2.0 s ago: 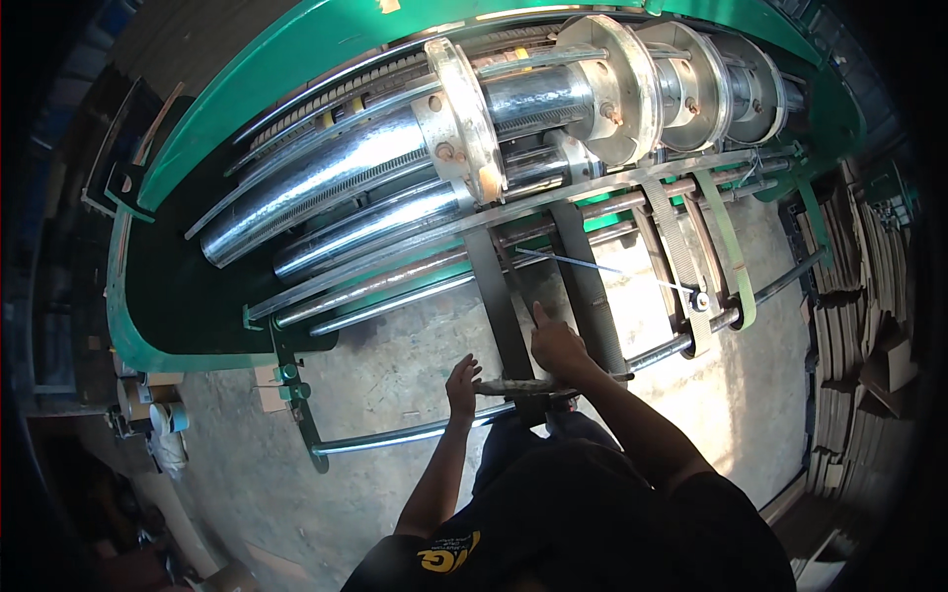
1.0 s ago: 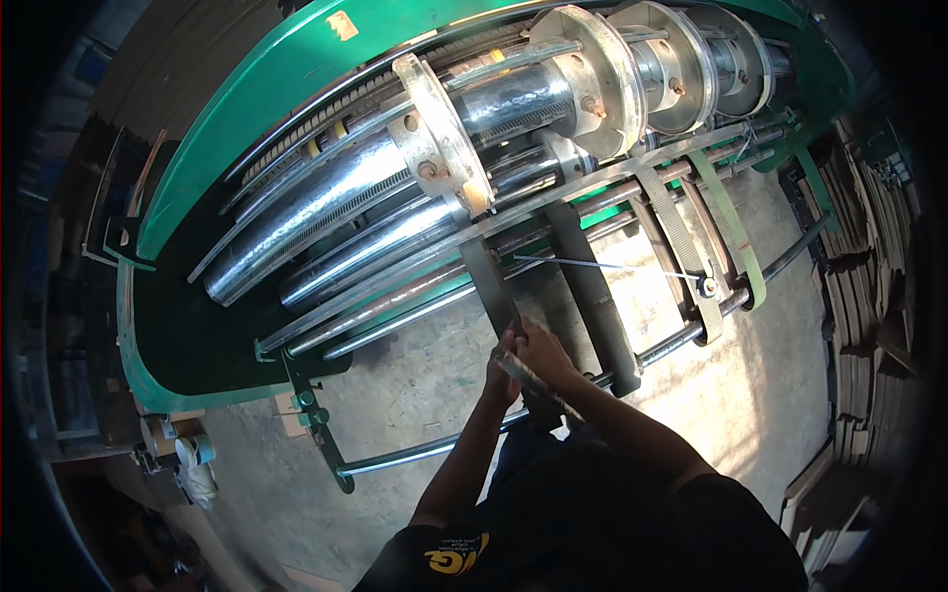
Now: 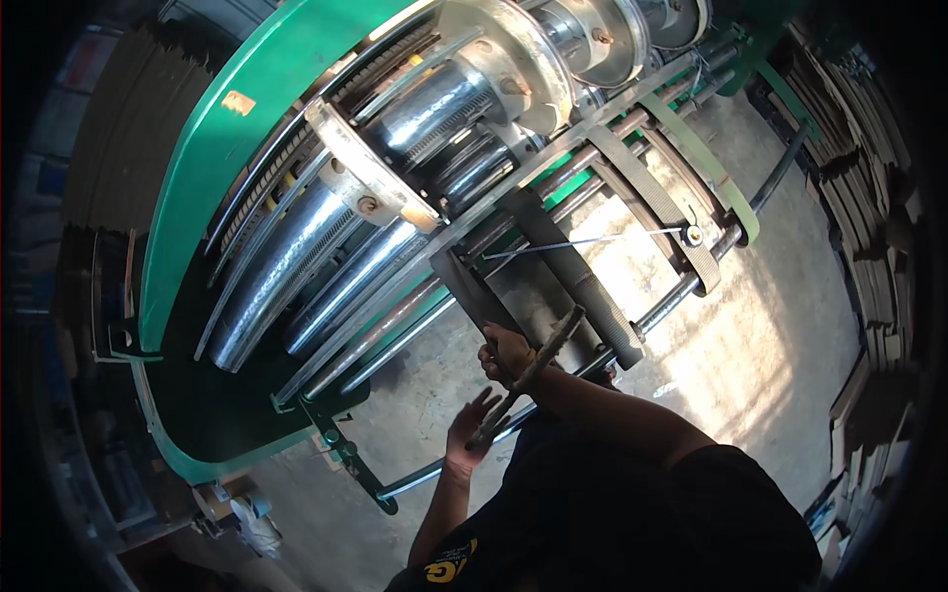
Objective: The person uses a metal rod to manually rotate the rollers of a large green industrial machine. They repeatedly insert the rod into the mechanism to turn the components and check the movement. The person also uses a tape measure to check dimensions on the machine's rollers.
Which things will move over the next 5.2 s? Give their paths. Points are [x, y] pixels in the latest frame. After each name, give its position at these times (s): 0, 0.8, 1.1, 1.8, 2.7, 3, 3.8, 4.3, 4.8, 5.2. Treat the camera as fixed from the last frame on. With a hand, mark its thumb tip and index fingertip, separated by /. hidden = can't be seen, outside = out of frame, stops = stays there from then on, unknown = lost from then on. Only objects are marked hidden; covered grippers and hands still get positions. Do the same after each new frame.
long metal T-handle wrench: [523, 379] [517, 386] [522, 393] [528, 400] [545, 414] [545, 406] [521, 393] [531, 395] [553, 402] [641, 422]
left hand: [460, 401]/[487, 388] [393, 408]/[426, 423] [391, 398]/[432, 415] [446, 373]/[491, 378] [482, 307]/[486, 301] [481, 300]/[488, 293] [413, 468]/[421, 434] [396, 460]/[429, 446] [421, 383]/[451, 355] [497, 394]/[510, 398]
right hand: [487, 328]/[481, 326] [538, 389]/[543, 369] [532, 402]/[545, 395] [522, 431]/[522, 424] [553, 422]/[520, 387] [552, 403]/[522, 378] [554, 378]/[562, 360] [598, 391]/[591, 382] [576, 404]/[586, 390] [658, 442]/[648, 426]

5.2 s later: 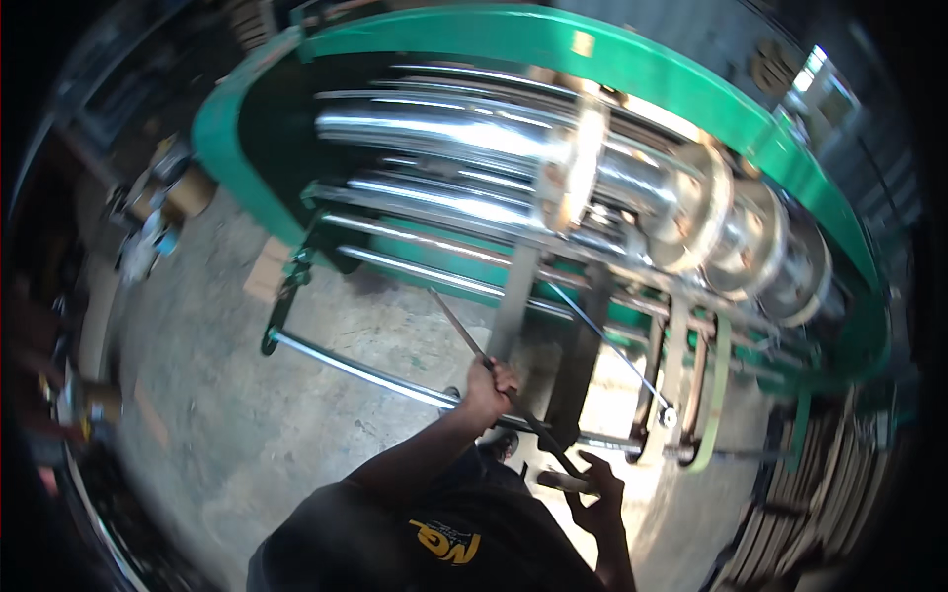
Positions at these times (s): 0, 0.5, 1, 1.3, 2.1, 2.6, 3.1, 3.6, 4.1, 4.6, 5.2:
long metal T-handle wrench: [563, 462] [422, 432] [395, 472] [480, 557] outside outside outside outside outside [754, 580] [763, 575]
left hand: [480, 353]/[492, 361] [344, 371]/[358, 369] [342, 430]/[328, 432] [424, 500]/[422, 498] outside/[636, 589] outside [661, 555]/[653, 554] outside outside outside outside
right hand: [567, 483]/[581, 456] [438, 454]/[447, 435] [371, 495]/[380, 494] outside outside outside outside outside outside [755, 578]/[754, 578] [759, 572]/[762, 570]

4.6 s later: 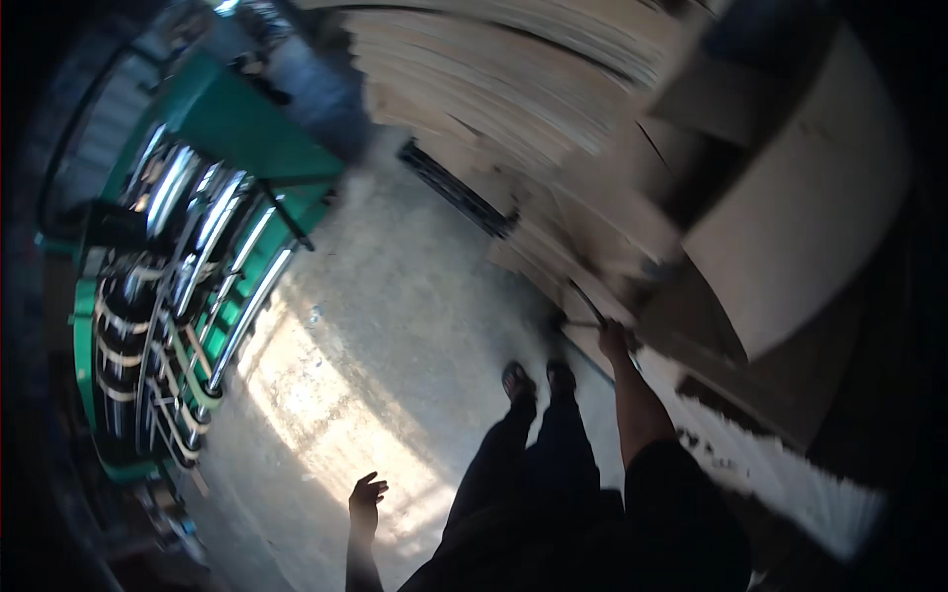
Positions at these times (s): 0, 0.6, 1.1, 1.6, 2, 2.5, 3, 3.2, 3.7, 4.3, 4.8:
long metal T-handle wrench: [603, 326] [624, 300] hidden hidden hidden hidden hidden hidden hidden hidden hidden
left hand: [376, 485]/[376, 474] [455, 498]/[458, 495] [386, 426]/[386, 419] [283, 324]/[286, 323] [258, 204]/[259, 205] [162, 128]/[160, 134] [164, 145]/[170, 146] [158, 129]/[160, 139] [173, 105]/[169, 124] stops
right hand: [597, 324]/[603, 321] [599, 307]/[609, 293] [454, 268]/[453, 247] [355, 165]/[360, 144] [250, 85]/[247, 67] [243, 52]/[244, 37] [209, 22]/[209, 13] [193, 21]/[191, 13] [175, 47]/[171, 47] [172, 64]/[172, 62] [169, 56]/[166, 56]

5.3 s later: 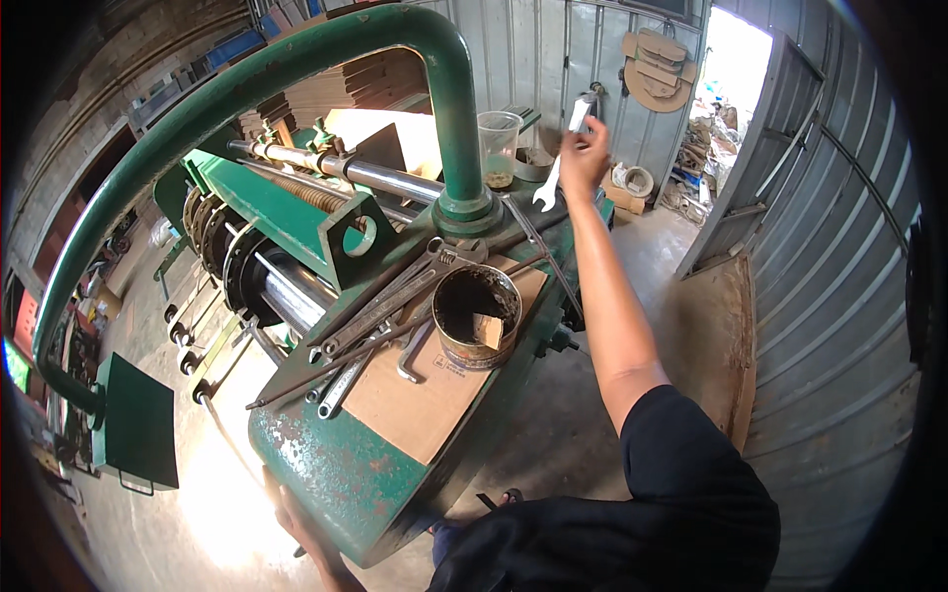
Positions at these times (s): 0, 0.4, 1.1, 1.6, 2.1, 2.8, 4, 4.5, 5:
silver combination spanner: [563, 152] [728, 194] [452, 485] [353, 543] [200, 497] [190, 412] [202, 292] [212, 280] [208, 280]
left hand: [283, 488]/[270, 466] [288, 492]/[266, 473] [291, 574]/[308, 557] [201, 570]/[208, 559] outside [118, 468]/[120, 468] [123, 303]/[126, 303] [142, 311]/[146, 313] [170, 274]/[175, 281]
right hand: [570, 134]/[585, 122] [709, 176]/[705, 167] [368, 528]/[374, 530] [343, 549]/[348, 552] [193, 498]/[197, 497] [185, 409]/[186, 411] [198, 292]/[195, 296] [204, 279]/[207, 285] [202, 278]/[202, 285]

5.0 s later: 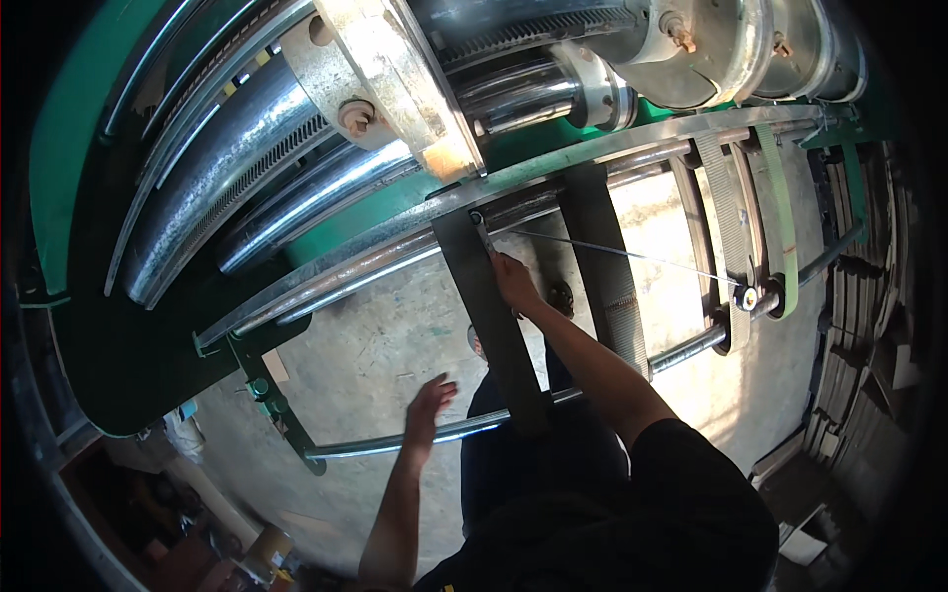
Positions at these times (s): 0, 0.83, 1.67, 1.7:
silver combination spanner: [487, 243] [503, 232] [505, 217] [507, 216]
left hand: [436, 388]/[444, 375] [554, 247]/[571, 239] [466, 278]/[455, 270] [467, 283]/[462, 275]
right hand: [494, 253]/[495, 270] [511, 232]/[524, 242] [515, 220]/[531, 214] [516, 220]/[532, 214]

